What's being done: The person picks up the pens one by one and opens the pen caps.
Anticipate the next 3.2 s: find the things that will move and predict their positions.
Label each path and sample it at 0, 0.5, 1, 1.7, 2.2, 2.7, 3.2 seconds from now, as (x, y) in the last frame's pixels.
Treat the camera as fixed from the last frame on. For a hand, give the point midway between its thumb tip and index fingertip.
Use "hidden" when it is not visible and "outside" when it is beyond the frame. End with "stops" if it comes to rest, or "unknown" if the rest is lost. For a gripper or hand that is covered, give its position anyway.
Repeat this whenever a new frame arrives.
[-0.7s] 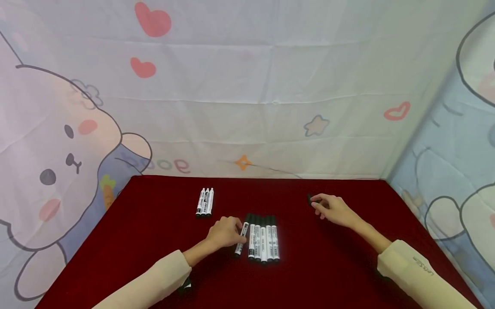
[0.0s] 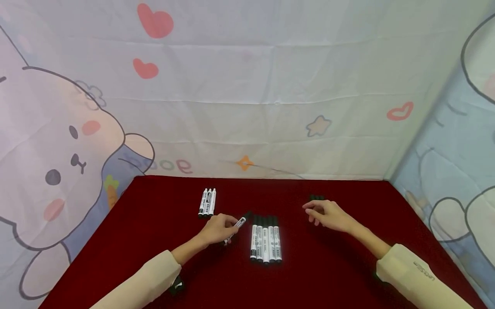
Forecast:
white marker pen: (234, 229) (246, 225) (255, 231) (258, 231) (259, 235) (234, 225) (234, 230)
black pen cap: (247, 215) (266, 220) (276, 234) (277, 232) (276, 235) (309, 221) (297, 223)
left hand: (237, 223) (247, 221) (255, 228) (262, 229) (260, 231) (236, 222) (237, 228)
right hand: (300, 206) (286, 215) (270, 227) (268, 231) (269, 234) (300, 221) (291, 221)

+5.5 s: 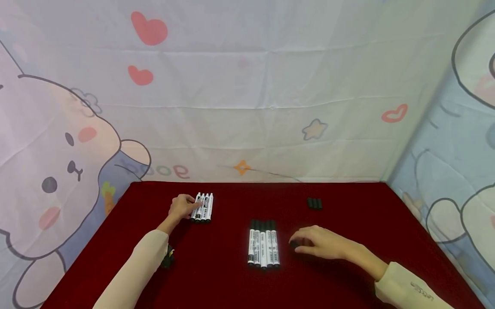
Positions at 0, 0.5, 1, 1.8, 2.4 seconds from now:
black pen cap: (294, 245) (300, 236) (308, 224) (325, 198) (323, 202)
left hand: (200, 201) (198, 199) (204, 195) (228, 213) (244, 227)
right hand: (288, 241) (294, 233) (303, 221) (317, 195) (318, 199)

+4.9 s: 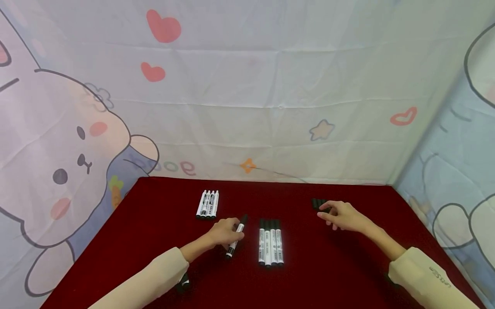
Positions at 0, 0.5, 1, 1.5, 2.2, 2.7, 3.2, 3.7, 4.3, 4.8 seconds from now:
white marker pen: (235, 239) (236, 233) (254, 236) (258, 241) (262, 242) (268, 247) (230, 220) (240, 230) (233, 229) (216, 220)
black pen cap: (244, 220) (255, 218) (275, 234) (277, 243) (282, 243) (299, 237) (315, 231) (297, 230) (302, 236) (300, 241)
left hand: (240, 228) (243, 222) (257, 232) (259, 236) (266, 240) (268, 244) (235, 219) (241, 228) (235, 226) (220, 217)
right hand: (313, 209) (305, 212) (285, 222) (275, 241) (271, 245) (281, 250) (305, 229) (290, 226) (293, 233) (293, 238)

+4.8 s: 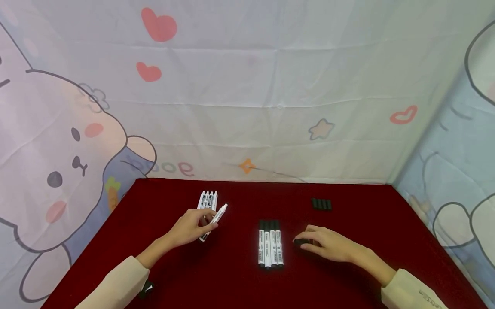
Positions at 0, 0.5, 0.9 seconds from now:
white marker pen: (214, 221) (204, 211) (199, 200)
left hand: (218, 218) (210, 205) (203, 196)

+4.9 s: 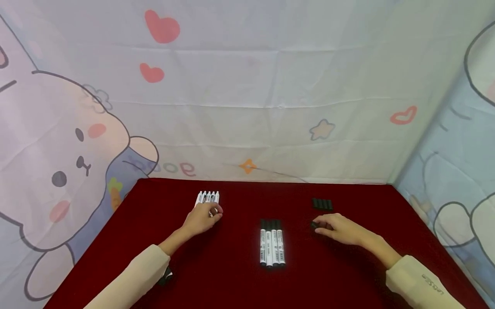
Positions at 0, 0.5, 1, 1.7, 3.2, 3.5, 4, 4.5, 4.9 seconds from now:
black pen cap: (314, 226) (325, 209) (335, 199) (335, 204) hidden hidden (335, 206) stops
white marker pen with black cap: (263, 243) (263, 243) (263, 243) (263, 243) (262, 242) (258, 242) (247, 233) (260, 236) (266, 238)
left hand: (222, 211) (235, 220) (245, 225) (256, 227) (263, 235) (259, 236) (249, 230) (255, 233) (263, 233)
right hand: (308, 223) (316, 208) (327, 195) (327, 199) (323, 203) (315, 209) (305, 222) (286, 227) (278, 233)

